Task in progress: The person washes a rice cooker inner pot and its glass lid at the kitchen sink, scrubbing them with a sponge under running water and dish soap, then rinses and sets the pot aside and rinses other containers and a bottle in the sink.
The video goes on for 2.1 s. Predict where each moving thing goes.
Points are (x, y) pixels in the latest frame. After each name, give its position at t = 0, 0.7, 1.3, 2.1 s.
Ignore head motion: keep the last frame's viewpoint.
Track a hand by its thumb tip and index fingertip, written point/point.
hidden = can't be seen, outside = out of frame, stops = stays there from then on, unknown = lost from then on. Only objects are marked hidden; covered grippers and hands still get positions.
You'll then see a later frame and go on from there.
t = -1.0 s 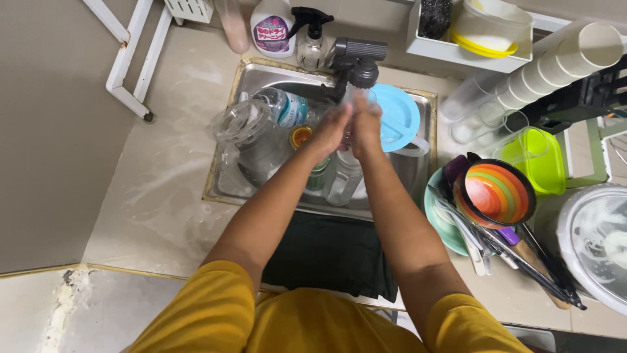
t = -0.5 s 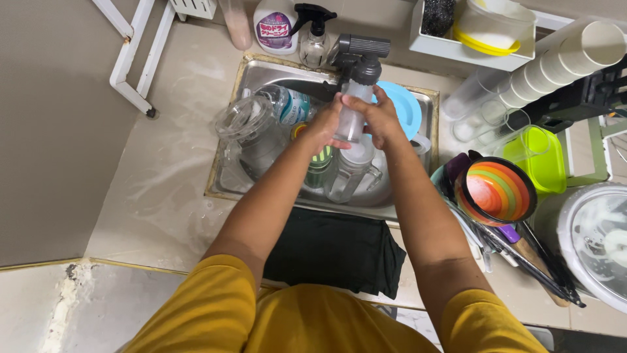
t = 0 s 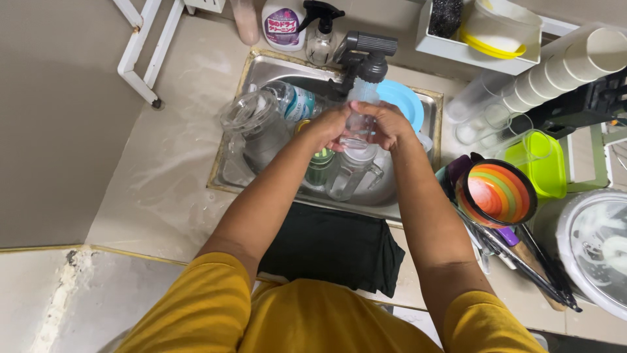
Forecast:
clear drinking glass: (360, 118) (363, 119) (360, 114) (254, 120)
left hand: (350, 104)/(353, 113) (351, 105)/(354, 103) (348, 115)/(347, 107) (32, 127)/(4, 83)
right hand: (356, 104)/(354, 106) (358, 106)/(370, 94) (355, 108)/(369, 92) (237, 128)/(241, 86)

